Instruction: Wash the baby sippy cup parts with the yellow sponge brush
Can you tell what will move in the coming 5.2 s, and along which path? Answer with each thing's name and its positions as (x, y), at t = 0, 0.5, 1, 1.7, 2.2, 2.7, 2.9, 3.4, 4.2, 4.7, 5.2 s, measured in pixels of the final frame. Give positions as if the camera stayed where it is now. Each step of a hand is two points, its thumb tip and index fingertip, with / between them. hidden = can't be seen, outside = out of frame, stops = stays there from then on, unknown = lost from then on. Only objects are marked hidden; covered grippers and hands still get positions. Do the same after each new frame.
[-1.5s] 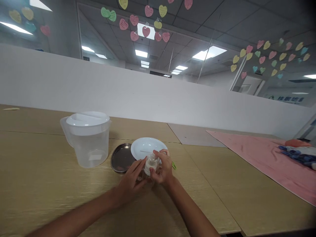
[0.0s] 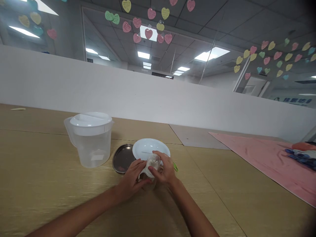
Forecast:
clear dome cap: (155, 162) (163, 158) (162, 151) (157, 157) (155, 157) hidden hidden hidden hidden hidden (149, 153)
right hand: (150, 167)/(153, 153) (158, 162)/(165, 148) (158, 153)/(163, 145) (156, 159)/(154, 150) (159, 154)/(156, 153) (146, 175)/(152, 162) (147, 175)/(154, 162) (147, 174)/(153, 162) (148, 176)/(151, 162) (149, 176)/(150, 163) (161, 165)/(156, 147)

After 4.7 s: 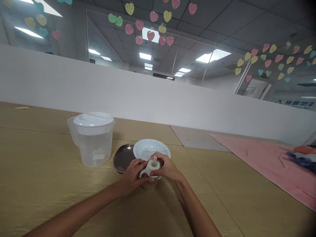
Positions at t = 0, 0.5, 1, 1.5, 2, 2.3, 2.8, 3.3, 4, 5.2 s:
white screw collar ring: (154, 165) (153, 165) (154, 166) (154, 164) (168, 149) (175, 141) (162, 146) (161, 148) (164, 146) (161, 151)
clear silicone nipple: (155, 161) (154, 161) (155, 162) (155, 162) (175, 146) (182, 140) (166, 143) (165, 143) (169, 142) (167, 150)
thin straw with white weight: hidden hidden hidden hidden (159, 157) (166, 149) (156, 154) (155, 152) hidden hidden
left hand: (152, 181)/(152, 165) (151, 180)/(152, 164) (151, 180)/(152, 165) (150, 180)/(151, 165) (151, 180)/(152, 163) (150, 180)/(151, 162) (147, 167)/(150, 158) (158, 151)/(157, 155) unknown
right hand: (149, 176)/(150, 164) (162, 165)/(156, 147) (161, 170)/(155, 149) (157, 169)/(152, 157) (172, 153)/(169, 144) (180, 144)/(178, 142) (165, 147)/(166, 144) (165, 146)/(163, 144) (169, 145)/(165, 145) (164, 149)/(163, 146)

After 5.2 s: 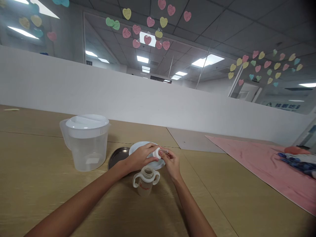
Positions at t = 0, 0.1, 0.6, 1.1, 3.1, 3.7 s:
translucent pitcher with white lid: (88, 143) (88, 143) (88, 143) (88, 143) hidden (111, 143)
white screw collar ring: (157, 153) (157, 153) (155, 154) (147, 143) (137, 156) (137, 156)
clear silicone nipple: (162, 153) (163, 153) (161, 154) (163, 152) (155, 161) (155, 161)
left hand: (160, 159)/(164, 149) (160, 159)/(165, 149) (158, 158)/(164, 149) (148, 148)/(150, 141) unknown

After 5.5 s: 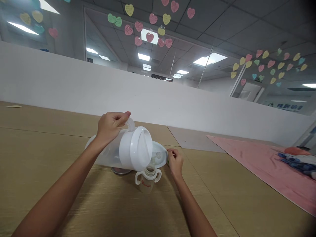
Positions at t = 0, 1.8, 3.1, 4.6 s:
translucent pitcher with white lid: (122, 149) (96, 141) stops
yellow sponge brush with green handle: hidden hidden (170, 146) (156, 150)
left hand: (128, 113)/(120, 127) (132, 117)/(133, 117) (156, 155)/(155, 156) (150, 129)/(148, 132)
right hand: (170, 150)/(167, 151) (168, 160)/(166, 160) (171, 151)/(169, 154) (163, 157)/(161, 155)

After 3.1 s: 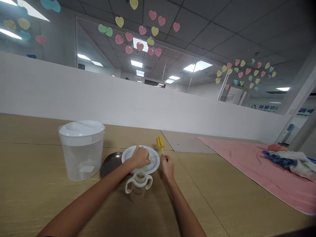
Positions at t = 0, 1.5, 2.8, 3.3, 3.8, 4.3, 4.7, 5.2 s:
clear dome cap: (140, 163) (140, 163) (140, 163) (140, 163) (141, 162) (137, 134) (144, 141) (146, 144)
thin straw with white weight: hidden (133, 137) (108, 165) (107, 170) (107, 175) stops
yellow sponge brush with green handle: (162, 150) (148, 155) (158, 146) (157, 147) (157, 147) (158, 149) (152, 150) (155, 154)
left hand: (148, 160)/(147, 161) (139, 134)/(139, 137) (114, 155)/(116, 154) (123, 155)/(124, 156) (140, 165)/(143, 157) (137, 134)/(135, 131) (146, 143)/(144, 135) (147, 152)/(149, 138)
right hand: (163, 155)/(161, 158) (155, 162)/(153, 160) (162, 155)/(160, 151) (161, 155)/(159, 152) (161, 155)/(160, 152) (161, 157)/(159, 153) (156, 159)/(156, 154) (158, 161)/(155, 157)

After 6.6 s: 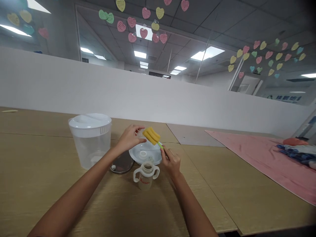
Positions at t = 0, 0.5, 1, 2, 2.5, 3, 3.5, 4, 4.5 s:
clear dome cap: (141, 134) (126, 145) (125, 148) (124, 155) stops
white screw collar ring: (143, 154) (143, 154) (143, 154) (143, 154) (143, 154) (143, 154) (143, 154) (142, 155) (149, 140)
clear silicone nipple: hidden hidden hidden (143, 138) (145, 139) (124, 149) (124, 161) stops
left hand: (146, 139)/(145, 128) (124, 146)/(128, 141) unknown

